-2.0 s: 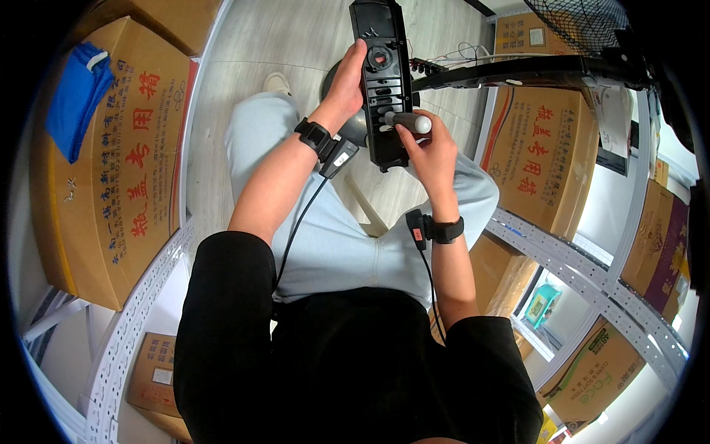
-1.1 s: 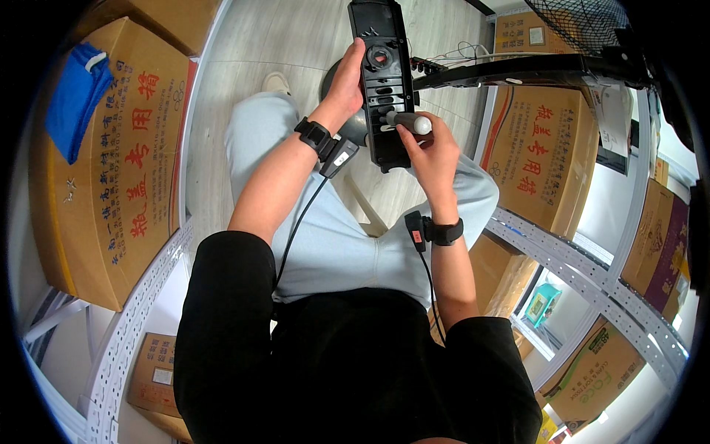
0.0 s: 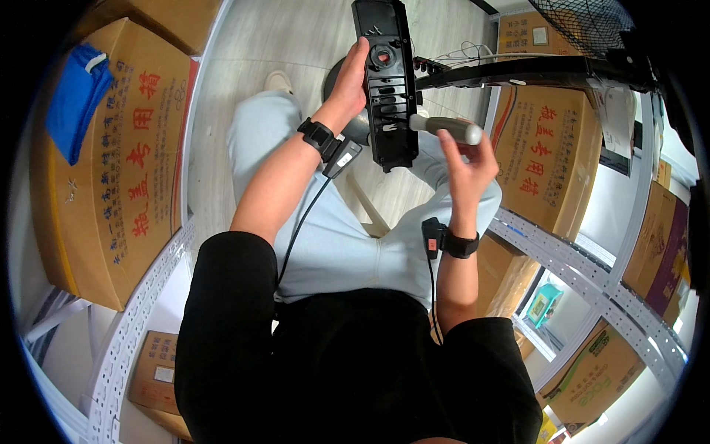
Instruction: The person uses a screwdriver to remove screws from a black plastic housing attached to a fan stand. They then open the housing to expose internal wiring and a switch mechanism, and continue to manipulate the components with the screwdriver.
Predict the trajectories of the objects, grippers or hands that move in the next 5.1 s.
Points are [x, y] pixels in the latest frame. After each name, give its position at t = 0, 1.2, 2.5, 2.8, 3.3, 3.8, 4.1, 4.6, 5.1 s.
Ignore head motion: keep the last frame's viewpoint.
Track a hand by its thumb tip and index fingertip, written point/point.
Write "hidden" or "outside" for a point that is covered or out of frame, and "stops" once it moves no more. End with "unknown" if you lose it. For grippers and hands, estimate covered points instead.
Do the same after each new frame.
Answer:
black plastic control panel housing: [387, 84] [368, 96] [367, 116] [360, 117] [358, 115] [369, 103] [360, 83] [356, 69] [358, 71]
gray-handled screwdriver: [430, 124] [447, 143] [409, 126] [402, 127] [402, 125] [413, 120] [421, 111] [402, 76] [402, 67]
white round timer switch with red wires: hidden [422, 64] [422, 64] [422, 64] [422, 64] [422, 64] [422, 64] [422, 64] [405, 67]
left hand: [363, 38]/[383, 43] [339, 51]/[364, 57] [357, 67]/[359, 57] [341, 68]/[343, 61] [340, 65]/[337, 56] [356, 61]/[366, 67] [338, 38]/[364, 52] [328, 31]/[351, 39] [330, 34]/[352, 43]
right hand: [443, 132]/[459, 122] [434, 158]/[429, 140] [389, 142]/[387, 126] [385, 143]/[383, 127] [383, 142]/[382, 125] [393, 133]/[389, 117] [407, 111]/[402, 106] [401, 85]/[406, 69] [398, 75]/[404, 60]

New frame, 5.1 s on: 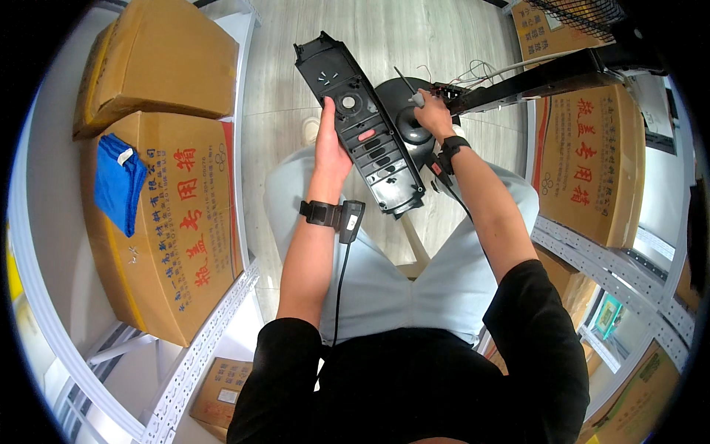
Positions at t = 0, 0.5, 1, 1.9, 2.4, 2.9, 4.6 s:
black plastic control panel housing: [362, 125] [350, 126] [360, 119] [365, 115] [367, 115] [368, 116] [377, 126]
gray-handled screwdriver: [417, 98] [406, 103] [412, 101] [396, 109] [397, 109] [399, 111] [414, 119]
white round timer switch with red wires: [408, 107] [393, 115] [379, 110] [359, 111] stops
left hand: [324, 98]/[350, 97] [312, 102]/[336, 98] [316, 100]/[344, 90] [357, 104]/[353, 94] stops
right hand: [415, 108]/[418, 89] [400, 115]/[407, 111] [388, 110]/[389, 110] [374, 112]/[375, 115] [376, 111]/[378, 118] [379, 111]/[380, 119] [435, 139]/[431, 112]

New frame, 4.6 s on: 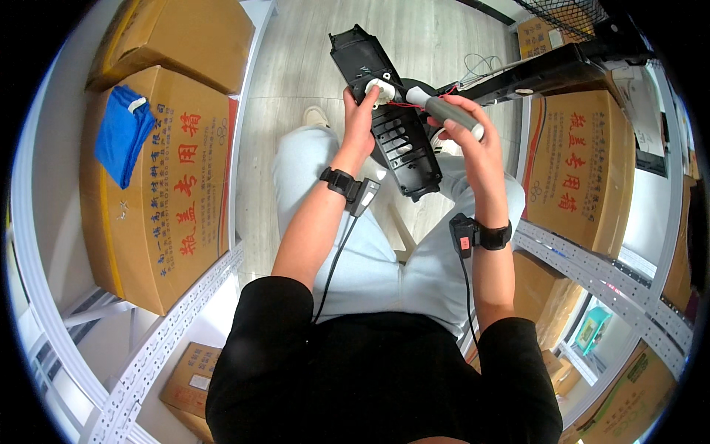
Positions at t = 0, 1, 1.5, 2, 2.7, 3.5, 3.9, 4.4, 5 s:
gray-handled screwdriver: [428, 102] [440, 101] [443, 104] [442, 107] [434, 111] [450, 99] [445, 91] [443, 89] [452, 74]
white round timer switch with red wires: [380, 90] [382, 89] [383, 89] [385, 88] [385, 89] [383, 86] [385, 84] [389, 87] [399, 95]
left hand: [375, 87]/[365, 82] [371, 82]/[345, 63] [373, 83]/[373, 71] [374, 85]/[378, 81] [370, 84]/[376, 83] [381, 87]/[375, 69] [385, 89]/[376, 68] [389, 92]/[383, 73] [400, 99]/[396, 80]
right hand: [445, 121]/[444, 99] [468, 111]/[465, 96] [472, 115]/[468, 102] [471, 119]/[468, 104] [457, 137]/[456, 113] [470, 120]/[472, 100] [464, 105]/[466, 89] [459, 97]/[464, 82] [461, 74]/[483, 47]

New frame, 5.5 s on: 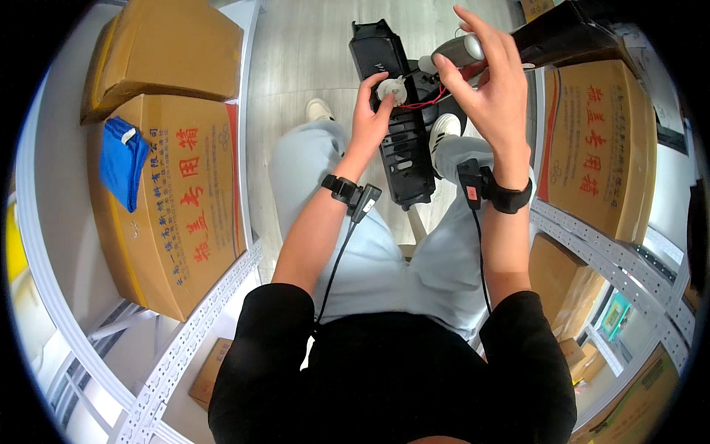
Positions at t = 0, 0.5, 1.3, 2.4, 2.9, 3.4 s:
right hand: [439, 53]/[456, 9] [440, 62]/[445, 22] [440, 63]/[453, 25] [439, 66]/[455, 21] [449, 62]/[463, 22] [450, 60]/[460, 18]

